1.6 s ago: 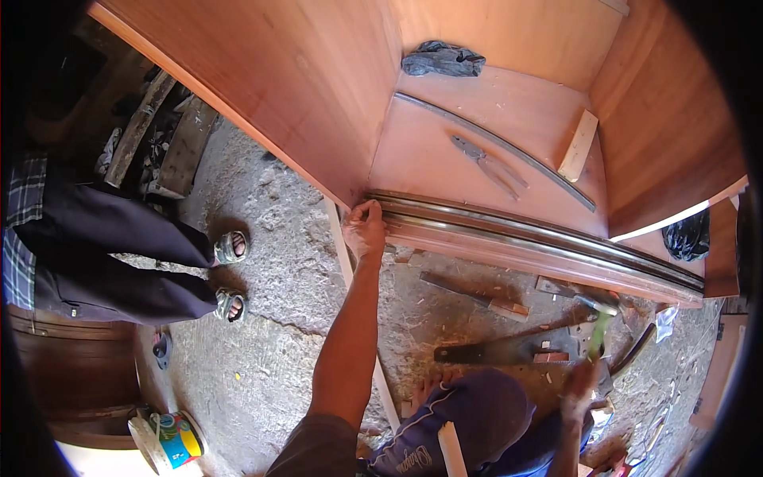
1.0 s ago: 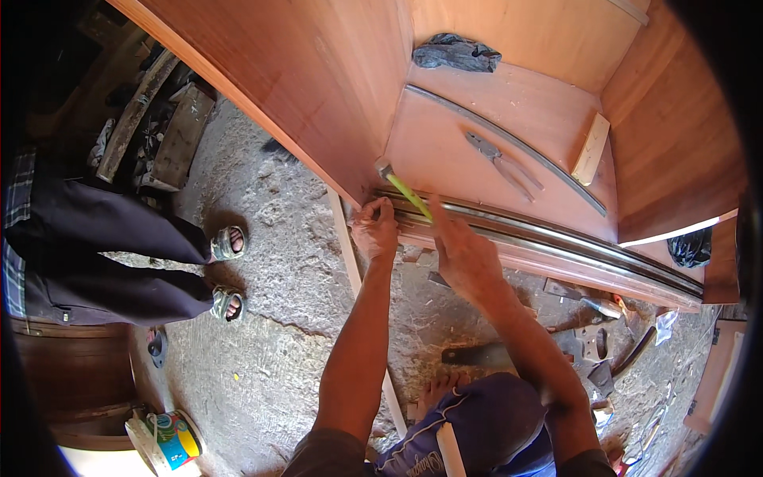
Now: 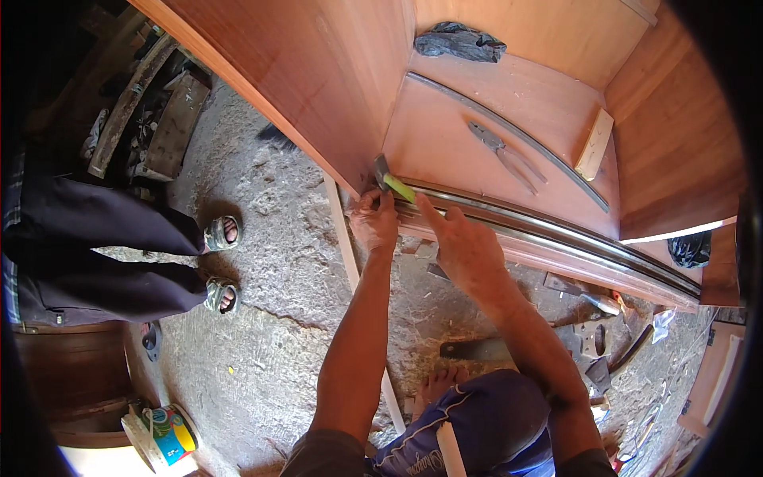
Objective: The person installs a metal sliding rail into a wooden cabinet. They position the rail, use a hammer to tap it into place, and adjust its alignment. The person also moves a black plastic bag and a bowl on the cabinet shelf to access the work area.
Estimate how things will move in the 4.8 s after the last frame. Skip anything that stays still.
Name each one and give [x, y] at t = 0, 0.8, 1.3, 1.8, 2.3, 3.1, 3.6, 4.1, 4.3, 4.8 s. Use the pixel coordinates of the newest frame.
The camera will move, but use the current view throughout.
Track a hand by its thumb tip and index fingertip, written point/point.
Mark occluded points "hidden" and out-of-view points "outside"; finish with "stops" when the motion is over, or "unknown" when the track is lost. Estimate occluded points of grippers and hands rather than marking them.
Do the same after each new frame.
hammer with green handle: [405, 192] [412, 185] [396, 186] [443, 201] [494, 354] [475, 344] [467, 339] [523, 357] stops
small crumpled black plastic bag: [689, 249] [689, 249] [689, 249] [689, 249] [689, 249] [689, 249] [689, 249] [689, 249] [689, 249] [668, 235]
left hand: [388, 190]/[388, 193] [403, 201]/[382, 200] [405, 202]/[385, 206] [407, 216]/[391, 209] [461, 234]/[463, 214] [482, 232]/[491, 219] [579, 258]/[585, 245] stops
right hand: [445, 239]/[424, 193] [454, 239]/[434, 192] [445, 236]/[423, 191] [469, 256]/[467, 215] [492, 385]/[497, 362] [465, 378]/[481, 350] [460, 367]/[470, 341] [597, 329]/[603, 314] [676, 265]/[678, 260] [662, 251]/[662, 244]

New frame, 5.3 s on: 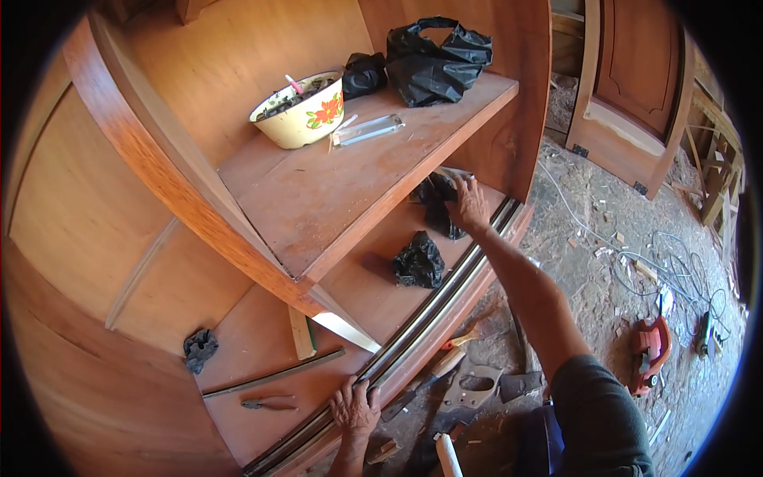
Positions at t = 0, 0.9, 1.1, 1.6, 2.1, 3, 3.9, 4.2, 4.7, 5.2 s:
small crumpled black plastic bag: [418, 261] [415, 264] [418, 244] [422, 251] [414, 268] [430, 249] [424, 255] [411, 256] [411, 256] [418, 249]
black plastic bag with handles: [441, 203] [464, 197] stops
right hand: [448, 206]/[453, 184] [421, 255]/[419, 242] [424, 230]/[420, 221] [430, 252]/[429, 237] [433, 294]/[431, 292] [429, 260]/[438, 240] [425, 249]/[426, 247] [395, 208]/[396, 207] [389, 209]/[393, 204] [415, 254]/[414, 244]

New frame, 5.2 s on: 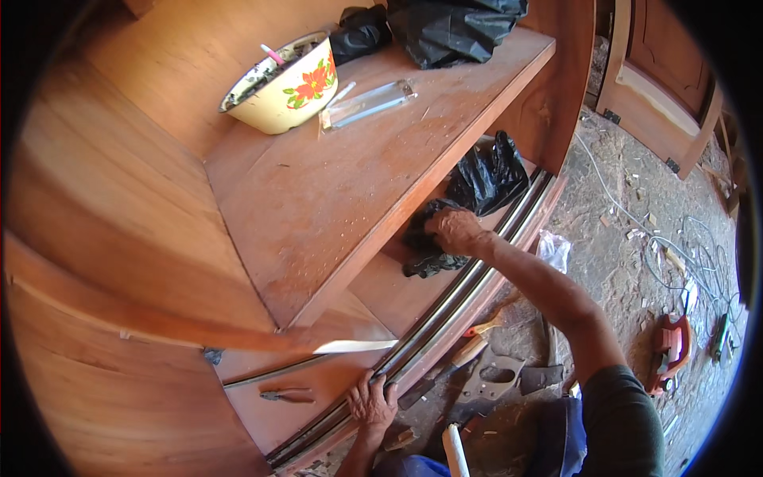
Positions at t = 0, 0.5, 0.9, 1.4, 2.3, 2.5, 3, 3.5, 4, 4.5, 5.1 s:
hammer with green handle: hidden hidden hidden hidden hidden hidden outside outside [405, 474] [444, 470] [450, 437]
small crumpled black plastic bag: [432, 240] [462, 237] [465, 239] [463, 248] [431, 243] [432, 239] [428, 281] stops
left hand: [393, 386]/[381, 377] [446, 256]/[451, 246] [451, 231]/[457, 229] [467, 241]/[463, 234] [413, 253]/[414, 246] [424, 292]/[425, 277] [329, 422]/[329, 416] [353, 466]/[353, 464] [348, 463]/[349, 460] [372, 376]/[370, 374] [376, 380]/[372, 378]
right hand: [428, 237]/[426, 225] [476, 233]/[466, 218] [489, 255]/[480, 236] [494, 273]/[487, 257] [463, 234]/[456, 219] [473, 217]/[470, 197] [419, 441]/[408, 431] [405, 403]/[400, 394] outside/[424, 464] [473, 474]/[469, 461] [473, 454]/[474, 441]

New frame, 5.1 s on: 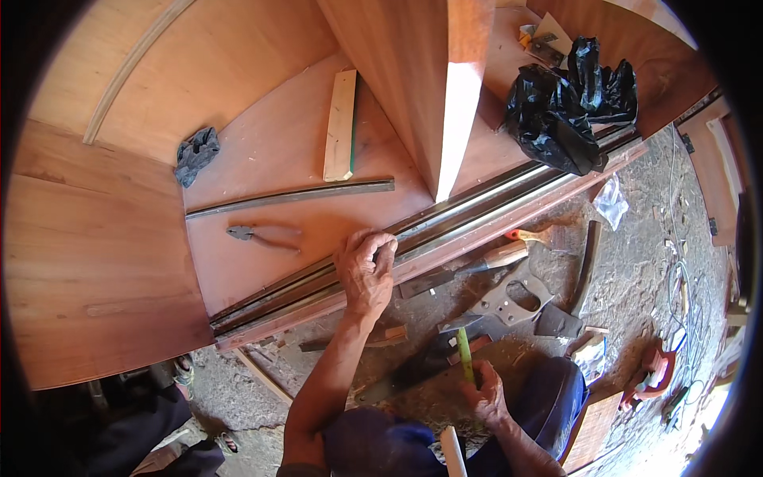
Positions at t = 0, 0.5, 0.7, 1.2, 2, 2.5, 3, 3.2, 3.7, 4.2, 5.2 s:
hammer with green handle: [465, 354] [468, 349] [469, 348] [468, 346] [465, 347] [466, 348] [459, 352] [461, 356] [458, 351] [463, 350] [366, 281]
left hand: [393, 245]/[391, 240] [412, 240]/[411, 235] [411, 239]/[409, 234] [354, 265]/[350, 260] [371, 259]/[369, 254] [371, 258]/[370, 255] [356, 286]/[356, 283] [361, 288]/[359, 285] [376, 261]/[374, 256] [377, 261]/[375, 257] [381, 256]/[380, 253]
right hand: [462, 384]/[467, 369] [463, 382]/[468, 368] [462, 382]/[467, 369] [470, 379]/[474, 367] [471, 378]/[474, 365] [470, 378]/[473, 366] [467, 380]/[474, 368] [467, 380]/[476, 371] [465, 376]/[474, 369] [467, 375]/[475, 369] [426, 308]/[407, 265]

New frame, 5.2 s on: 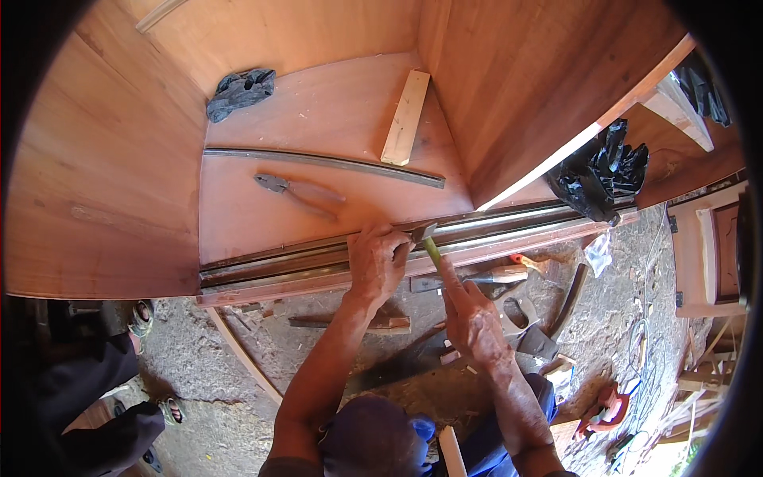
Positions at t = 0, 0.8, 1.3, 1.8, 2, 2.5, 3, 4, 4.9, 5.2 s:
hammer with green handle: [435, 255] [436, 252] [434, 250] [429, 249] [428, 244] [441, 252] [432, 249] [461, 265] [441, 258] [436, 262]
left hand: [408, 246]/[410, 243] [403, 254]/[409, 244] [405, 256]/[410, 244] [404, 255]/[402, 253] stops
right hand: [449, 301]/[447, 256] [452, 298]/[447, 253] [453, 295]/[443, 251] [451, 296]/[441, 251] [451, 294]/[438, 249] [454, 296]/[454, 254] [448, 296]/[441, 253] [448, 293]/[461, 264] [442, 286]/[447, 252] [436, 288]/[436, 252]

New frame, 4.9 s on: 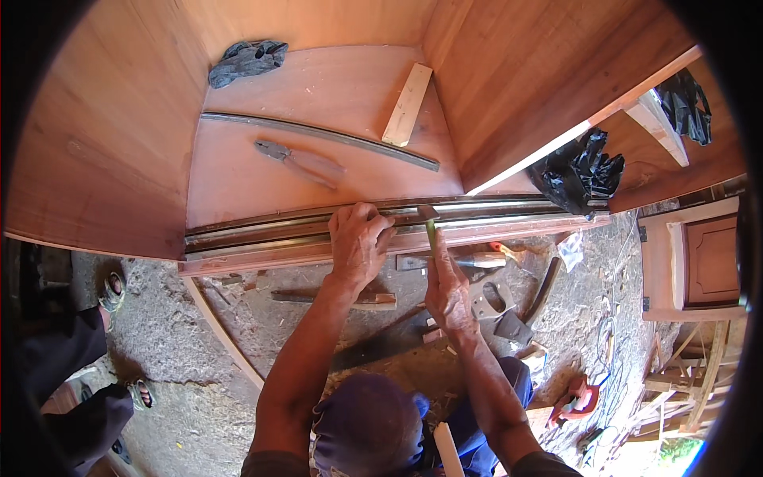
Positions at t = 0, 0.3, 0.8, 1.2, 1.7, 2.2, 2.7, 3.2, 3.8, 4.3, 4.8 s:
hammer with green handle: [432, 235] [427, 238] [431, 233] [426, 239] [428, 240] [437, 235] [432, 232] [427, 231] [217, 256] [207, 236] [208, 240]
left hand: [389, 233]/[392, 224] [389, 234]/[391, 224] [389, 234]/[391, 224] [389, 234]/[391, 224] [389, 234]/[392, 224] [389, 234]/[391, 224] [389, 232]/[392, 222] [382, 241]/[386, 224] [208, 249]/[190, 240] stops
right hand: [431, 262]/[438, 229] [425, 264]/[428, 228] [427, 258]/[438, 227] [430, 265]/[437, 229] [425, 267]/[434, 229] [429, 265]/[437, 223] [427, 265]/[437, 221] [423, 261]/[435, 222] [240, 275]/[222, 241] [249, 262]/[205, 226] [245, 264]/[203, 230]

